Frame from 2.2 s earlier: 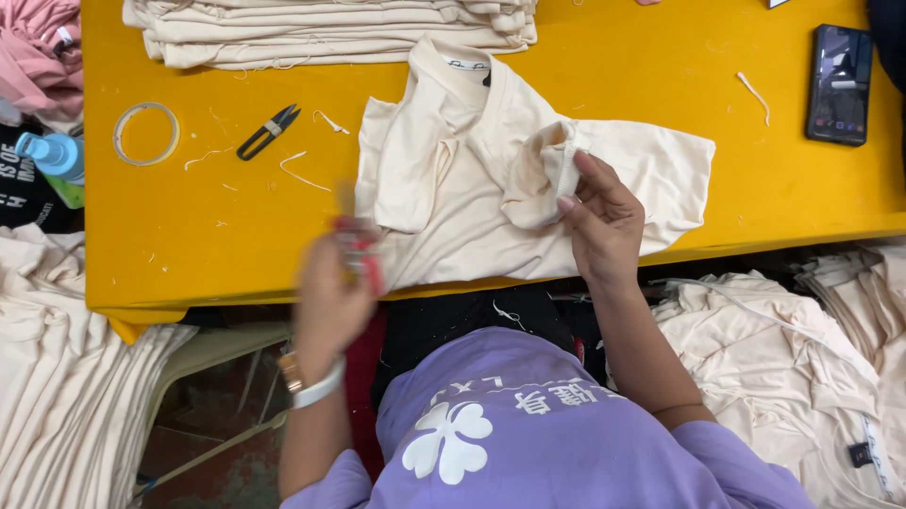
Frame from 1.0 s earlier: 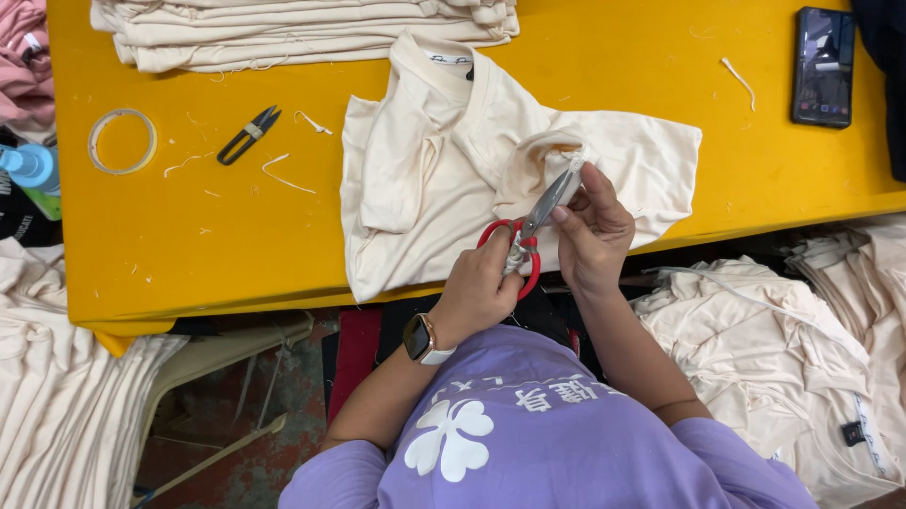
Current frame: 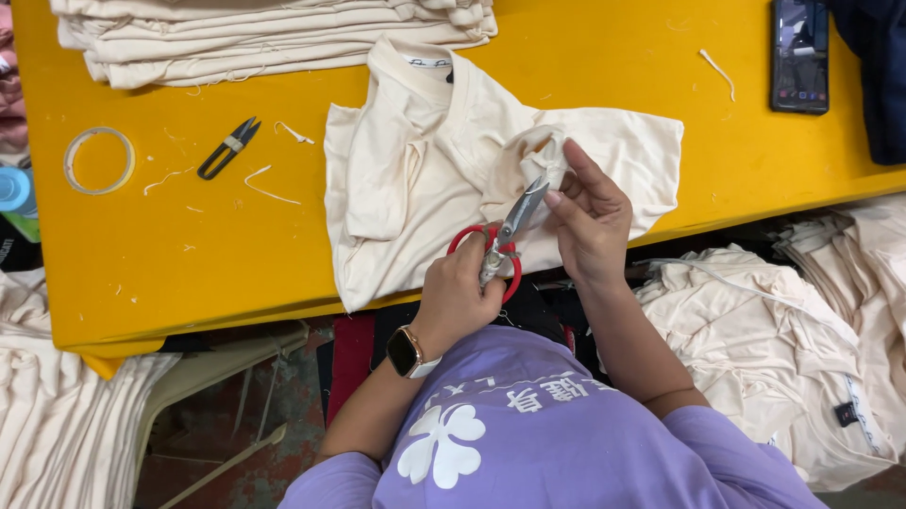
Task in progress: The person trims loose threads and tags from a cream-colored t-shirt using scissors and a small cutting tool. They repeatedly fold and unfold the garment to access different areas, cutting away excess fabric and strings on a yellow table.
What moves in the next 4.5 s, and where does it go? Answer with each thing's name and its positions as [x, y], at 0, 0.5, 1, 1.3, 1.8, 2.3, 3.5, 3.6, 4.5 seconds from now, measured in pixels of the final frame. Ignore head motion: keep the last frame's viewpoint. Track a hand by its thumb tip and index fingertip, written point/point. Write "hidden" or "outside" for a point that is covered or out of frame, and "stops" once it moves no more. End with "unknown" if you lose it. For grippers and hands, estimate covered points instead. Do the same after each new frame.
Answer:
red-handled scissors: [503, 238] [509, 231] [509, 233] [512, 227] [504, 233] [502, 240] [511, 227] [512, 226] [478, 221]
left hand: [492, 276]/[490, 247] [500, 273]/[497, 240] [496, 275]/[499, 241] [502, 274]/[502, 235] [494, 275]/[499, 240] [491, 277]/[494, 243] [502, 271]/[504, 242] [501, 268]/[503, 239] [513, 240]/[494, 220]

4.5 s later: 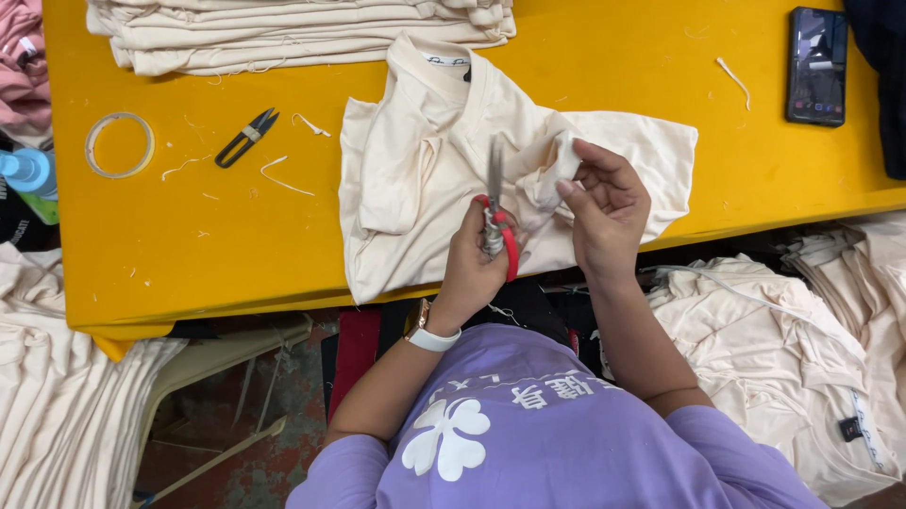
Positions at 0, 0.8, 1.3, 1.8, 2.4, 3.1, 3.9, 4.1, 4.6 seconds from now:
cream t-shirt: [503, 167] [513, 160] [465, 165] [496, 167] [515, 162] [498, 166] [528, 139] [520, 144] [522, 162]
red-handled scissors: [495, 215] [233, 177] stops
left hand: [527, 237]/[509, 216] [417, 142]/[396, 122] [186, 87]/[178, 86] [383, 112]/[375, 44] [468, 107]/[477, 102] [391, 227]/[400, 229] [390, 191]/[390, 138] [391, 199]/[386, 144] [435, 234]/[462, 203]
right hand: [558, 188]/[582, 141] [532, 160]/[535, 154] [372, 163]/[404, 60] [463, 62]/[465, 30] [532, 255]/[517, 258] [557, 207]/[574, 202] [627, 164]/[603, 137] [630, 166]/[602, 141] [657, 161]/[586, 131]

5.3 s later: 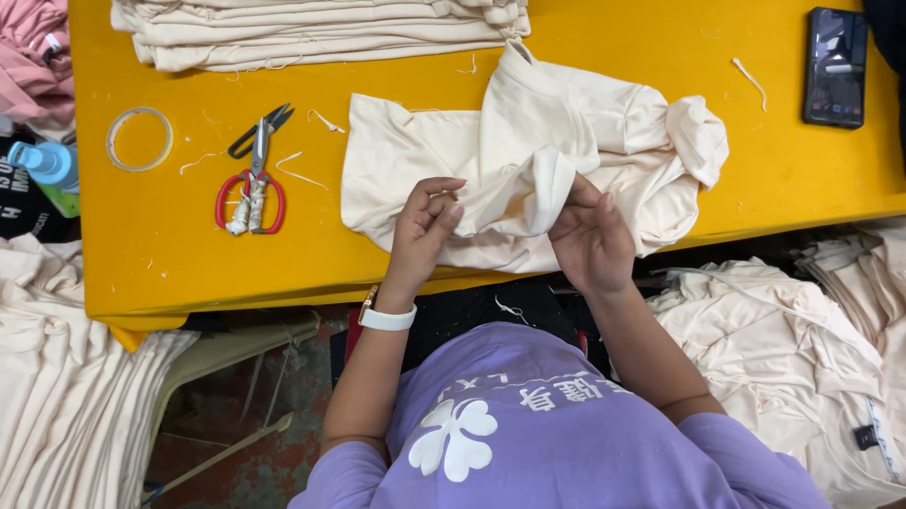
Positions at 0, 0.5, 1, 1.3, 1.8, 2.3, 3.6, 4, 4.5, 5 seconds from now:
cream t-shirt: [531, 163] [535, 173] [536, 166] [535, 169] [550, 162] stops
red-handled scissors: [256, 180] [256, 180] [256, 180] [252, 178] [255, 179] [392, 181] [483, 236] stops
left hand: [453, 206]/[455, 182] [508, 219]/[516, 251] [474, 242]/[482, 204] [256, 213]/[214, 198] [273, 211]/[231, 202] [436, 196]/[420, 158] [478, 273]/[474, 249] [484, 275]/[481, 244] stops
right hand: [610, 196]/[555, 162] [548, 143]/[542, 144] [607, 166]/[625, 131] [541, 165]/[588, 98] [493, 186]/[521, 121] [562, 171]/[587, 94] [530, 204]/[553, 156] [531, 203]/[556, 154] [531, 203]/[556, 155] [538, 189]/[564, 144]

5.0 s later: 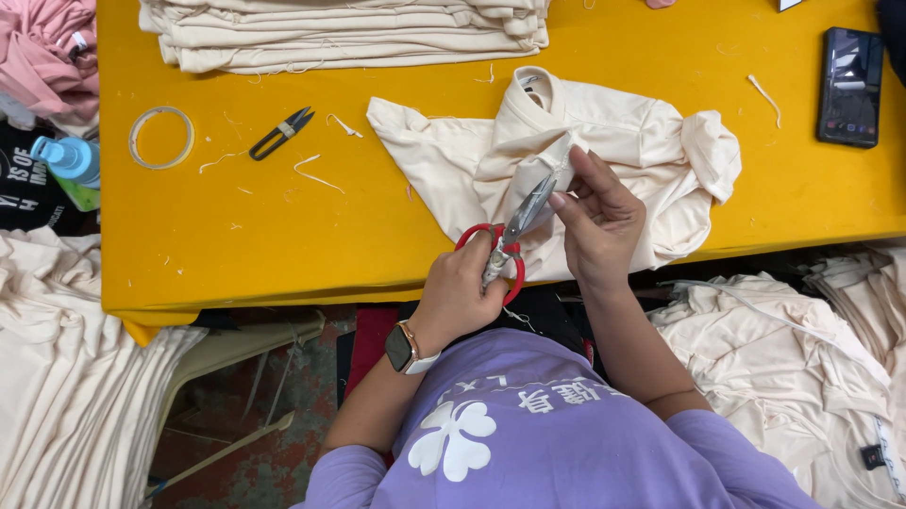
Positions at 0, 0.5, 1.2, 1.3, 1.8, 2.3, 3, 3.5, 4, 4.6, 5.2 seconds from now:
red-handled scissors: [505, 242] [506, 241] [507, 233] [507, 232] [512, 230] [507, 232] [496, 235] [506, 234] [510, 227] [514, 226] [518, 227]
left hand: [496, 278]/[497, 252] [495, 280]/[498, 252] [494, 272]/[493, 242] [493, 273]/[495, 244] [503, 276]/[503, 240] [500, 276]/[500, 237] [490, 274]/[489, 245] [497, 276]/[500, 244] [499, 270]/[504, 241] [506, 269]/[510, 240] [513, 269]/[517, 240]

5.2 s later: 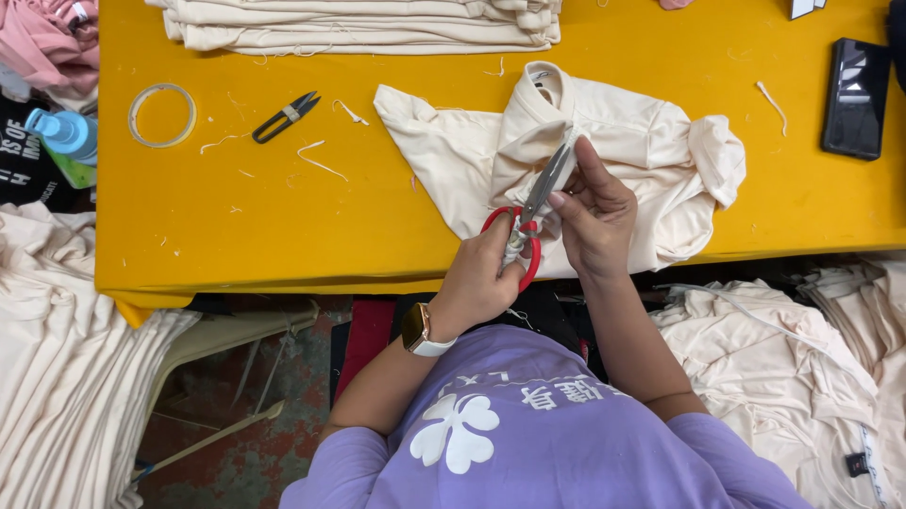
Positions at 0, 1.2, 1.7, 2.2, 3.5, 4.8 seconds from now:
cream t-shirt: [572, 165] [572, 171] [547, 160] [545, 160] [565, 98] [550, 89]
red-handled scissors: [525, 221] [304, 170] stops
black thread snips: [286, 117] [286, 117] [286, 117] [286, 117] [286, 117] [286, 98]
left hand: [517, 263]/[522, 234] [479, 135]/[488, 105] [425, 113]/[387, 127] [415, 117]/[406, 118] [330, 21]/outside [314, 111]/[280, 89]
right hand: [552, 199]/[584, 144] [561, 180]/[561, 155] [700, 210]/[710, 198] [672, 206]/[677, 198] [819, 95]/[864, 71] [487, 135]/[484, 124]

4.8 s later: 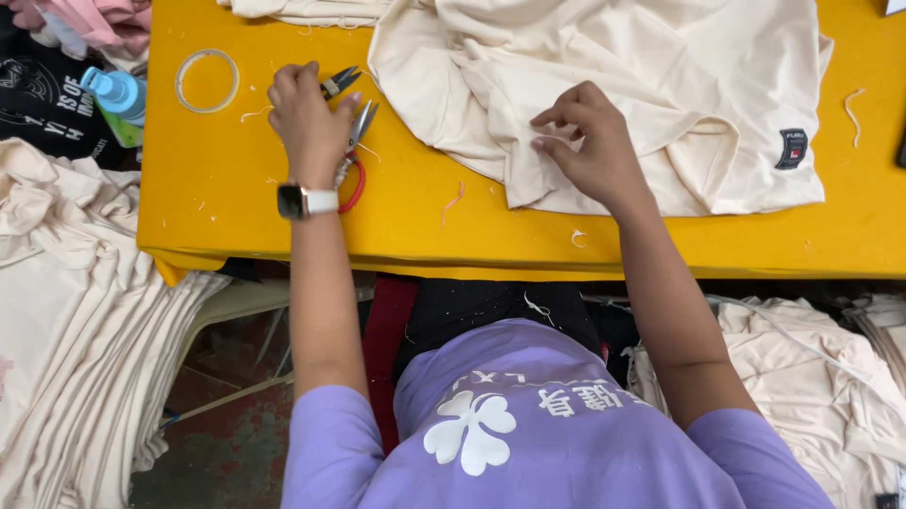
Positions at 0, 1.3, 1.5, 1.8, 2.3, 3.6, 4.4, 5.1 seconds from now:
cream t-shirt: [609, 96] [605, 87] [602, 93] [598, 100] [592, 100] [591, 101] [584, 103] [601, 100]
black thread snips: [334, 85] [503, 106] [492, 130] [485, 130] [484, 132] [477, 135] [490, 143] [307, 128]
left hand: [360, 99]/[328, 75] [511, 115]/[507, 104] [502, 164]/[489, 130] [501, 169]/[485, 129] [500, 170]/[483, 130] [487, 142]/[478, 130] [485, 145]/[493, 136] [554, 221]/[544, 184]
right hand: [535, 138]/[532, 126] [528, 148]/[537, 128] [517, 172]/[531, 136] [510, 155]/[509, 143] [513, 143]/[519, 141] [505, 140]/[510, 141] [558, 110]/[557, 116] [556, 189]/[561, 181]

